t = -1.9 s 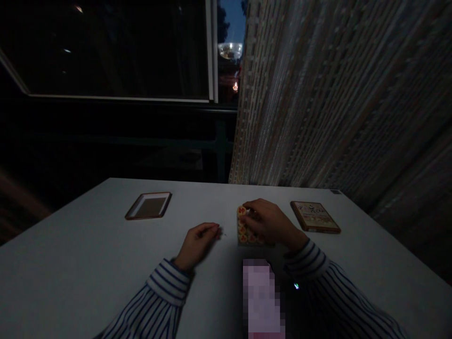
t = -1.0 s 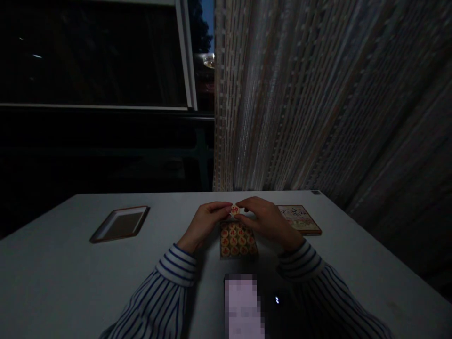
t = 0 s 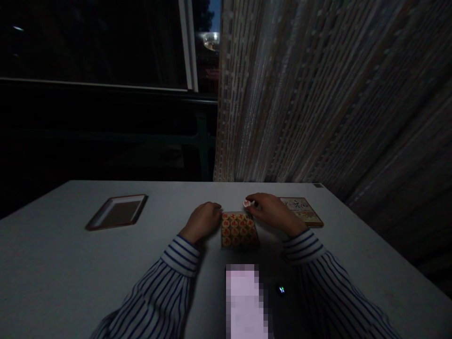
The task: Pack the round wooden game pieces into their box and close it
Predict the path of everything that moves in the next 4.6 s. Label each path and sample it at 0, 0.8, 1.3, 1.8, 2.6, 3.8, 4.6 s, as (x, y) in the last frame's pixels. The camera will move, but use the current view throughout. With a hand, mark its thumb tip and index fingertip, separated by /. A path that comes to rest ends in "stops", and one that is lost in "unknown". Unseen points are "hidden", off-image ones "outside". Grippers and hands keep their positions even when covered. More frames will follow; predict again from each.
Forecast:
round wooden game piece with red character: (247, 203) (249, 213) stops
left hand: (221, 211)/(221, 208) (222, 216)/(225, 219) (221, 215)/(225, 218) (220, 215)/(224, 217) (221, 215)/(225, 216) (221, 216)/(225, 216) (217, 213)/(218, 206)
right hand: (249, 206)/(245, 201) (250, 216)/(249, 213) (250, 216)/(249, 213) (253, 214)/(248, 214) (252, 216)/(249, 215) (253, 217)/(248, 215) (259, 213)/(253, 209)

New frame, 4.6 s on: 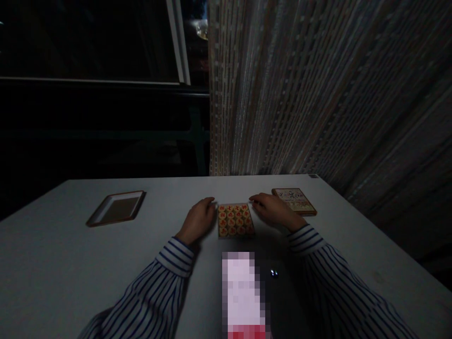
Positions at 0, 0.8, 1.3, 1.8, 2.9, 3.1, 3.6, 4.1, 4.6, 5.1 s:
left hand: (214, 206)/(215, 199) (217, 225)/(220, 219) (219, 227)/(222, 220) (219, 227)/(222, 220) (219, 227)/(223, 220) (219, 227)/(223, 220) (224, 239)/(222, 221) (221, 239)/(222, 221) (220, 238)/(222, 221) (220, 236)/(216, 217)
right hand: (255, 204)/(249, 201) (256, 221)/(251, 216) (255, 221)/(251, 218) (253, 222)/(251, 218) (254, 223)/(251, 221) (254, 223)/(250, 219) (256, 239)/(247, 225) (256, 236)/(246, 225) (255, 236)/(246, 224) (260, 230)/(256, 216)

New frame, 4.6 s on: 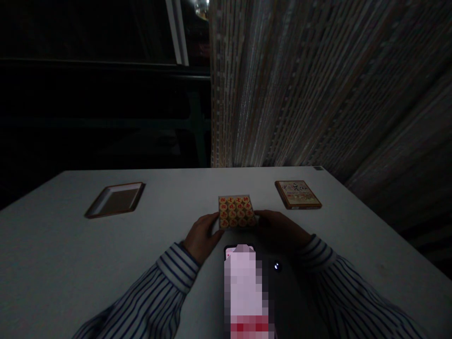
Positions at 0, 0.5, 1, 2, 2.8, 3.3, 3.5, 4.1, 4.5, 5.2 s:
square printed Chinese chess box lid: (117, 200) (117, 200) (117, 200) (117, 200) (120, 199) (122, 198) (122, 199) (123, 197) (127, 192) (163, 183)
left hand: (221, 230)/(223, 213) (222, 228)/(217, 209) (196, 214)/(198, 214) (87, 212)/(91, 207) (83, 217)/(87, 209) (86, 216)/(91, 208) (85, 216)/(89, 207) (80, 215)/(87, 206) (82, 209)/(93, 205) (128, 199)/(138, 195)
right hand: (257, 228)/(247, 217) (262, 223)/(258, 209) (262, 200)/(259, 204) (178, 196)/(179, 192) (140, 203)/(143, 203) (134, 204)/(133, 208) (138, 203)/(134, 208) (138, 195)/(136, 196) (141, 190)/(141, 186) (179, 184)/(178, 180)

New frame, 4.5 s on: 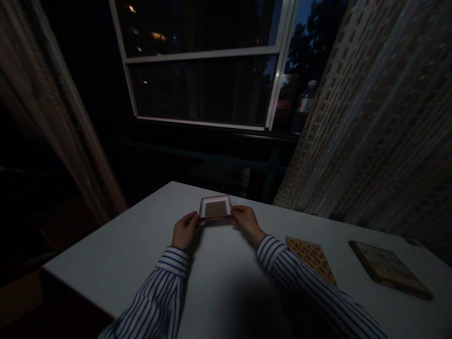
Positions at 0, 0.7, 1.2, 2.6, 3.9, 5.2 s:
square printed Chinese chess box lid: (215, 209) (248, 211) (275, 217) (300, 230) (291, 247) (294, 246)
left hand: (198, 215)/(198, 213) (235, 218)/(235, 216) (261, 226)/(260, 220) (285, 238)/(279, 228) (272, 229)/(276, 234) (274, 235)/(276, 231)
right hand: (231, 212)/(230, 208) (268, 217)/(266, 214) (302, 229)/(298, 223) (332, 259)/(320, 241) (331, 267)/(319, 251) (336, 257)/(327, 246)

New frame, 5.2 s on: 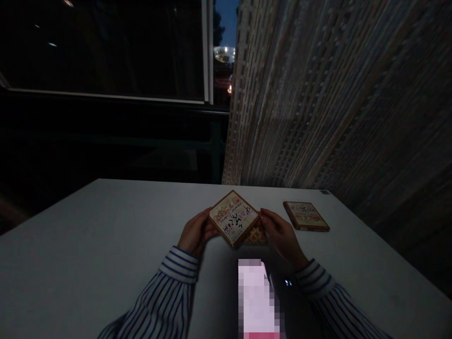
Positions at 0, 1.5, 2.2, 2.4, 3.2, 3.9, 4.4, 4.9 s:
square printed Chinese chess box lid: (234, 218) (238, 222) (241, 222) (235, 216) (233, 208) (240, 210) (242, 216) (242, 214)
left hand: (211, 213)/(216, 209) (220, 219)/(218, 213) (225, 224)/(221, 217) (221, 220)/(218, 215) (222, 218)/(218, 218) (224, 219)/(220, 215) (214, 212)/(211, 206) (217, 214)/(216, 211)
right hand: (263, 219)/(259, 211) (264, 219)/(261, 212) (268, 216)/(264, 207) (267, 216)/(264, 207) (261, 222)/(259, 210) (262, 220)/(260, 210) (266, 220)/(261, 209) (268, 218)/(266, 204)

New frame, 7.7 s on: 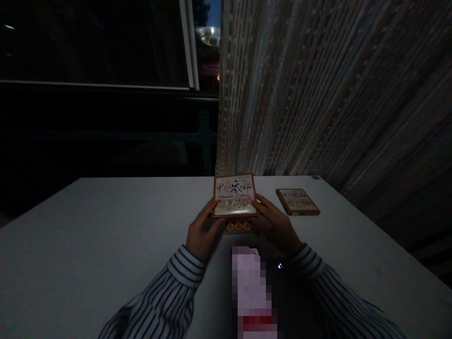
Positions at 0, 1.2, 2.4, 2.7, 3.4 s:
square printed Chinese chess box lid: (234, 196) (245, 197) (241, 206) (241, 207) (242, 213)
left hand: (223, 220)/(217, 201) (230, 202)/(227, 191) (228, 214)/(226, 204) (229, 215)/(226, 206) (231, 226)/(230, 217)
right hand: (255, 220)/(250, 202) (261, 206)/(259, 194) (258, 213)/(255, 201) (258, 216)/(254, 204) (259, 226)/(255, 214)

